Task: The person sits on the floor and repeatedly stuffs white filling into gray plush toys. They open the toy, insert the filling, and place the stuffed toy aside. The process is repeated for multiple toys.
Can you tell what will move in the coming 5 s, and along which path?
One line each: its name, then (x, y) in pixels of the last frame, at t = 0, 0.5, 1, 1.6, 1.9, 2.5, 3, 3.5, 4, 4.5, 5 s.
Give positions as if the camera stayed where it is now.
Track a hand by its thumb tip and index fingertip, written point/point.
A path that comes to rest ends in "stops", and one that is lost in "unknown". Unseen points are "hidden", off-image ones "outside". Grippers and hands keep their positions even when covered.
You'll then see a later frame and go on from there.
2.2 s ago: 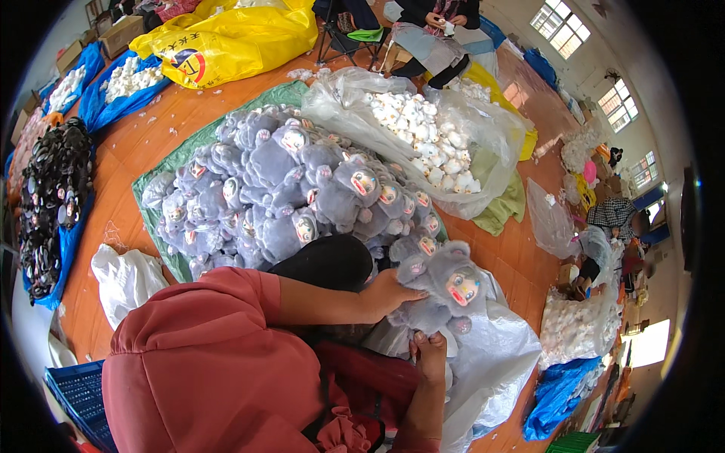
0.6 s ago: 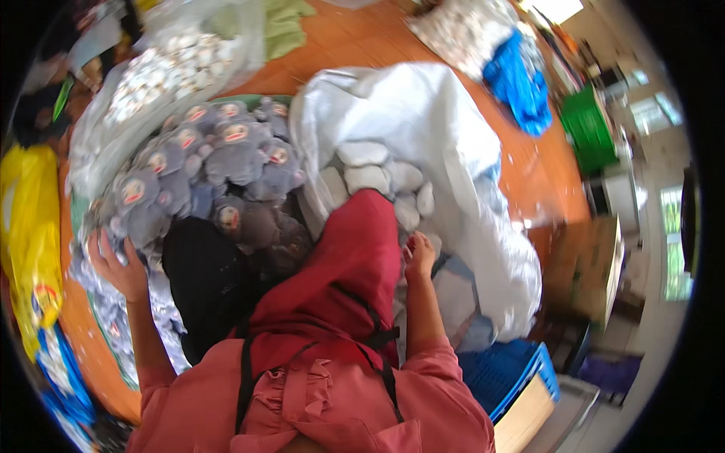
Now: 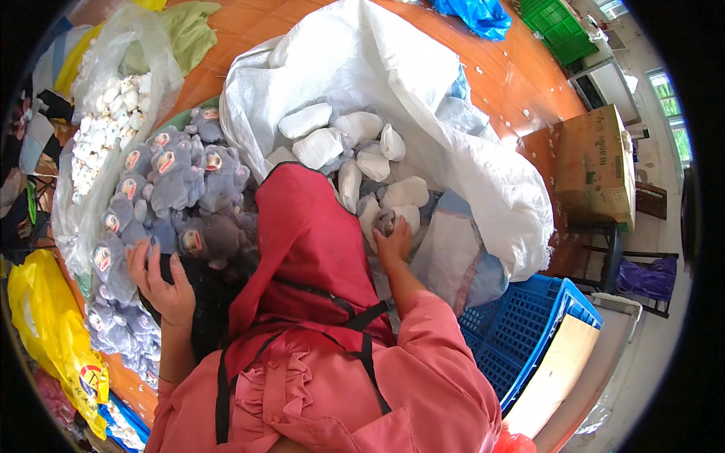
gray plush toy with white lining: (404, 220) (403, 219) (413, 225) (85, 289) (93, 262) (100, 291) (91, 305) (83, 298) (82, 296) (101, 274) (65, 310)
left hand: (169, 256)/(154, 246) (189, 247)/(180, 234) (212, 241)/(211, 226) (204, 237)/(194, 194) (179, 219)/(174, 203) (192, 214)/(210, 198) (197, 220)/(213, 205) (191, 220)/(210, 199) (205, 225)/(202, 215) (213, 219)/(197, 205) (201, 233)/(191, 206)
right hand: (377, 230)/(404, 217) (380, 224)/(406, 211) (439, 222)/(444, 217) (283, 168)/(260, 141) (217, 186)/(213, 160) (220, 209)/(219, 193) (210, 215)/(203, 195) (216, 205)/(214, 190) (220, 190)/(218, 186) (231, 191)/(221, 186) (212, 195)/(207, 203)

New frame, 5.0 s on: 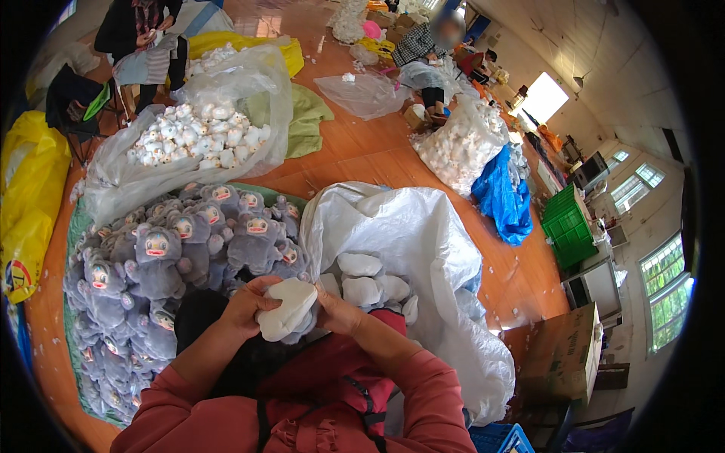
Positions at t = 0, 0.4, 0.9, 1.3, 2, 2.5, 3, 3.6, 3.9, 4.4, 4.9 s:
gray plush toy with white lining: (289, 309) (289, 324) (302, 309) (314, 307) (300, 290) (301, 298) (306, 293) (302, 276) (301, 274) (296, 274) (302, 284)
left hand: (279, 305)/(279, 281) (281, 316)/(284, 298) (299, 313)/(296, 292) (320, 333)/(319, 295) (304, 310)/(286, 272) (301, 314)/(294, 280) (301, 308)/(305, 271) (290, 274)/(293, 251) (285, 260)/(287, 246) (286, 268)/(290, 254) (296, 283)/(306, 267)
right hand: (312, 288)/(289, 286) (289, 317)/(284, 301) (297, 300)/(297, 293) (306, 288)/(300, 287) (308, 285)/(315, 271) (307, 302)/(310, 295) (307, 306)/(309, 312) (293, 302)/(308, 316) (278, 310)/(293, 319) (300, 290)/(305, 299) (319, 286)/(321, 285)

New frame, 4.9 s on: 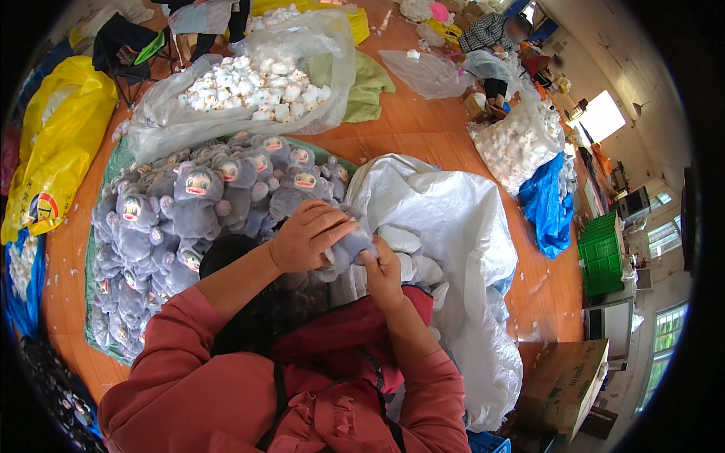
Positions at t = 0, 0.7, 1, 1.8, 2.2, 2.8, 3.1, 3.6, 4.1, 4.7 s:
gray plush toy with white lining: (343, 245) (327, 255) (328, 258) (337, 280) (349, 260) (332, 239) (334, 241) (340, 247) (333, 240) (344, 239)
left hand: (337, 242)/(352, 227) (324, 233)/(339, 218) (327, 242)/(347, 237) (337, 267)/(355, 268) (326, 247)/(340, 236) (321, 227)/(328, 210) (322, 229)/(334, 210) (332, 228)/(344, 213) (328, 212)/(334, 212) (332, 228)/(343, 223)
right hand: (360, 250)/(361, 250) (322, 288)/(319, 291) (319, 289)/(319, 287) (370, 248)/(371, 261) (400, 239)/(397, 246) (383, 246)/(388, 242) (379, 251)/(381, 241) (374, 258)/(376, 248) (380, 262)/(380, 252) (375, 260)/(383, 232)

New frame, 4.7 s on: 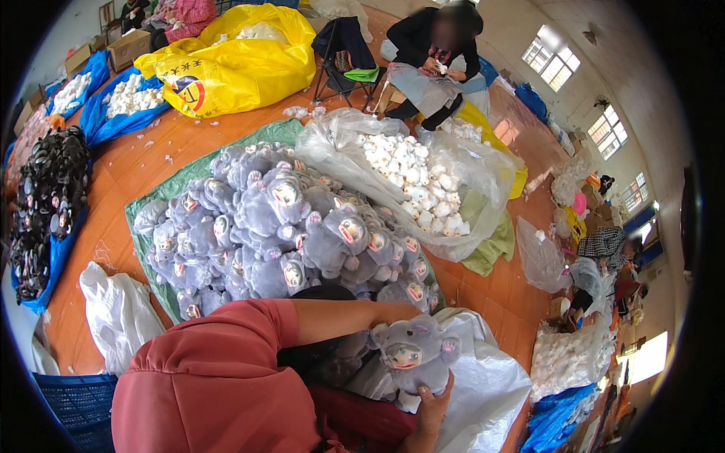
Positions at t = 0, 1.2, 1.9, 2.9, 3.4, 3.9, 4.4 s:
gray plush toy with white lining: (416, 354) (429, 368) (424, 358) (420, 378) (412, 388) stops
left hand: (418, 342)/(425, 344) (428, 345)/(431, 340) (426, 340)/(426, 338) (411, 370)/(437, 350) (400, 371)/(408, 371) (406, 368)/(411, 369) (407, 362)/(413, 362)
right hand: (423, 383)/(441, 369) (449, 375)/(449, 373) (439, 374)/(445, 371) (445, 375)/(440, 367) (417, 373)/(413, 363) stops

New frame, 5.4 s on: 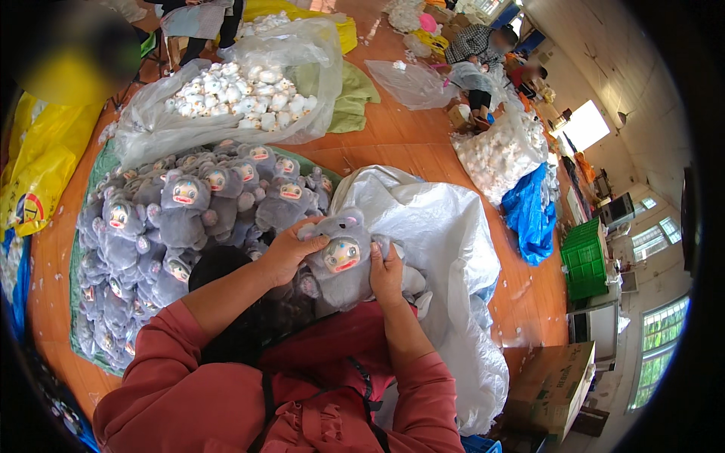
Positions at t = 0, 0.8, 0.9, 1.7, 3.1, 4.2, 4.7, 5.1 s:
gray plush toy with white lining: (343, 264) (205, 189) (194, 189) (163, 207) (159, 218) stops
left hand: (326, 240)/(328, 221) (178, 144)/(183, 131) (164, 138)/(169, 128) (163, 232)/(155, 223) (202, 232)/(197, 202) (55, 118)/(59, 95) (156, 184)/(162, 169) (185, 203)/(191, 189)
right hand: (371, 245)/(369, 240) (392, 240)/(387, 242) (390, 240)/(385, 241) unknown

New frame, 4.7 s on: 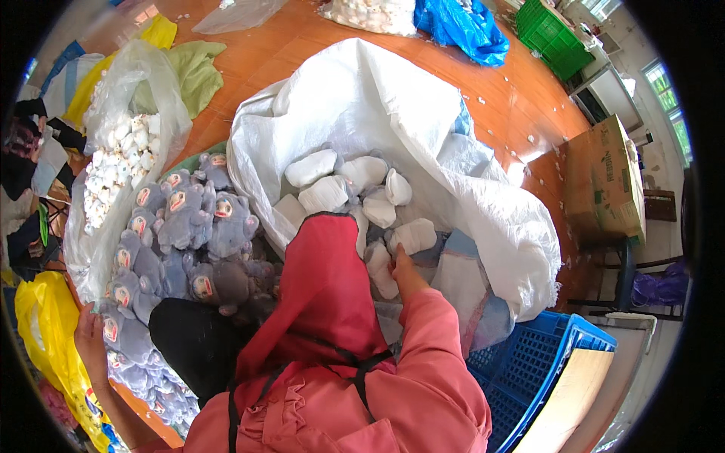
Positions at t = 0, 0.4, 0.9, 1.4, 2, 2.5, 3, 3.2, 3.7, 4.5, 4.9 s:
white inside-out plush toy: (412, 237) (408, 231) (420, 206) (208, 195) (220, 242) (230, 261) (238, 261) (246, 264) (253, 259) (212, 285) (232, 275)
left hand: (94, 319)/(90, 306) (114, 311)/(109, 298) (192, 275)/(189, 258) (220, 252)/(216, 216) (231, 263)/(207, 227) (244, 282)/(217, 237) (201, 261)/(217, 239) (215, 267)/(226, 250) (235, 261)/(231, 244) (216, 271)/(206, 251) (224, 255)/(219, 239)
right hand: (398, 240)/(397, 250) (396, 240)/(393, 243) (427, 218)/(432, 217) (251, 192)/(247, 177) (234, 233)/(231, 214) (241, 260)/(230, 235) (241, 249)/(228, 236) (241, 248)/(230, 236) (248, 237)/(236, 234) (218, 275)/(218, 252) (236, 267)/(235, 251)

